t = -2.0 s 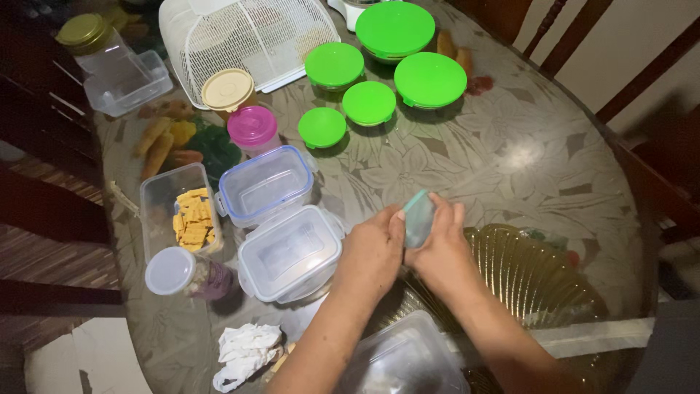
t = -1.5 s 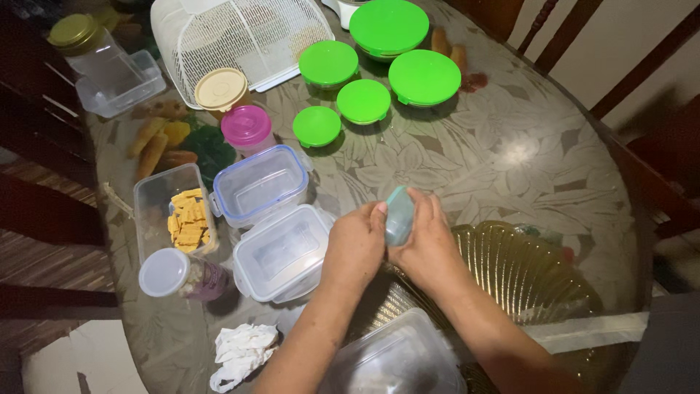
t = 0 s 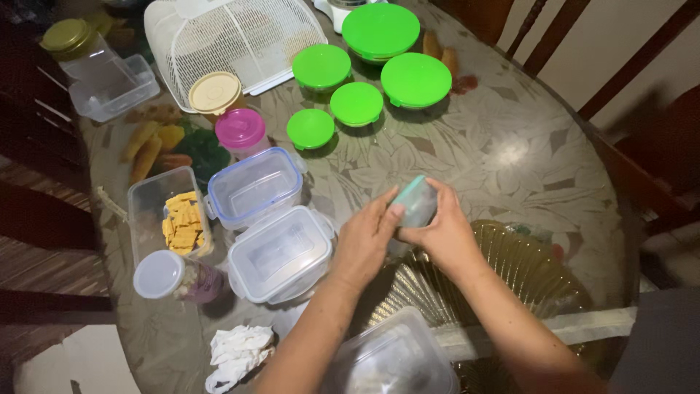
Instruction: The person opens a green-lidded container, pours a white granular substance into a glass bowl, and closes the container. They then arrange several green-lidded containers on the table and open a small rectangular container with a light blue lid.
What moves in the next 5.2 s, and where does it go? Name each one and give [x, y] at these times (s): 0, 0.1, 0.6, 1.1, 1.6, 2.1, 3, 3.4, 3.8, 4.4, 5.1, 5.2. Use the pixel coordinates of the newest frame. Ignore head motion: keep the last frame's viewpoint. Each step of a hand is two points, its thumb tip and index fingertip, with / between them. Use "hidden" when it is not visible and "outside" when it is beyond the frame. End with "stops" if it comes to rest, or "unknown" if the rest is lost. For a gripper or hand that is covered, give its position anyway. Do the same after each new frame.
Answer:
small clear rectangular container: [419, 207] [423, 208] [420, 213] [393, 226] [401, 228] [397, 230] [400, 228] [397, 228] [415, 211] [410, 208] [414, 204] [416, 209]
teal rectangular lid: [407, 197] [409, 200] [413, 192] [387, 207] [395, 210] [394, 214] [397, 213] [393, 213] [404, 198] [401, 195] [404, 191] [407, 193]
left hand: [397, 208]/[394, 189] [408, 221]/[396, 192] [396, 216]/[397, 191] [387, 194]/[379, 193] [392, 201]/[385, 196] [385, 195]/[384, 195] [388, 190]/[380, 203] [381, 189]/[378, 202] [394, 206]/[399, 188] [383, 196]/[384, 198] [386, 192]/[394, 191] [385, 190]/[398, 187]
right hand: [402, 229]/[431, 178] [408, 222]/[438, 178] [444, 181]/[436, 186] [382, 260]/[403, 187] [399, 247]/[408, 196] [391, 253]/[403, 196] [389, 243]/[399, 197] [383, 250]/[397, 197] [391, 232]/[428, 187] [385, 224]/[431, 186] [390, 218]/[430, 187] [397, 210]/[435, 187]

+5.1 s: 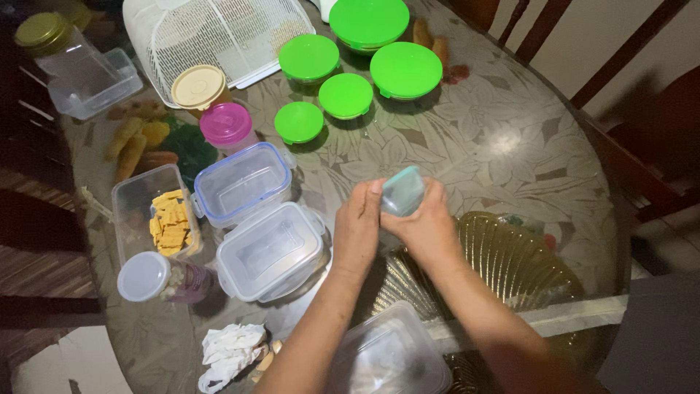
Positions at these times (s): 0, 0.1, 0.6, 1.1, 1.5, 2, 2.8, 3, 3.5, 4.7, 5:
small clear rectangular container: [404, 197] [406, 203] [415, 210] [401, 210] [393, 207] [381, 216] [375, 211] [376, 212] [383, 212] [384, 222] [385, 224]
teal rectangular lid: [394, 184] [396, 186] [409, 189] [398, 193] [397, 191] [384, 198] [374, 188] [375, 188] [383, 184] [406, 172] [423, 191]
left hand: [374, 185]/[383, 185] [373, 184]/[387, 180] [390, 211]/[391, 189] [405, 238]/[378, 176] [410, 220]/[370, 172] [335, 173]/[378, 190] [338, 179]/[366, 183] [339, 179]/[375, 179] [344, 187]/[365, 188] [351, 193]/[372, 203] [352, 202]/[372, 205]
right hand: [379, 211]/[420, 179] [386, 204]/[425, 179] [452, 173]/[409, 190] [431, 172]/[437, 161] [415, 189]/[412, 182] [408, 213]/[405, 201] [390, 197]/[385, 188] [394, 191]/[387, 187] [408, 184]/[402, 187] [434, 136]/[420, 159] [472, 158]/[455, 163]

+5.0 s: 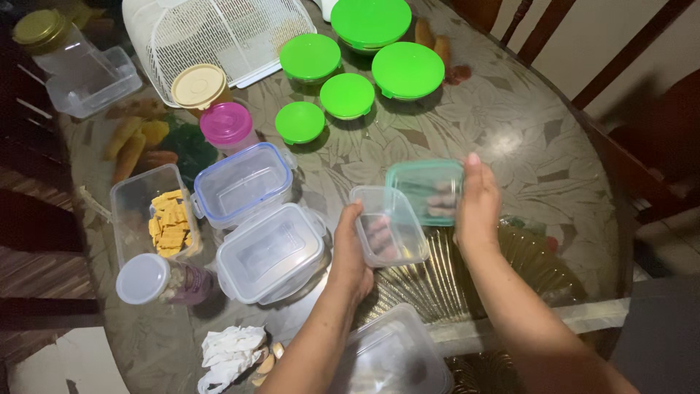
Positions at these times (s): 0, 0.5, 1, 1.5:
teal rectangular lid: [427, 193] [458, 217] [455, 222] [449, 221]
left hand: [355, 204]/[374, 207] [364, 217]/[365, 200] [365, 215]/[357, 198] [377, 213]/[365, 187]
right hand: [476, 160]/[458, 165] [504, 194]/[501, 197] [493, 213]/[495, 203] [476, 205]/[492, 185]

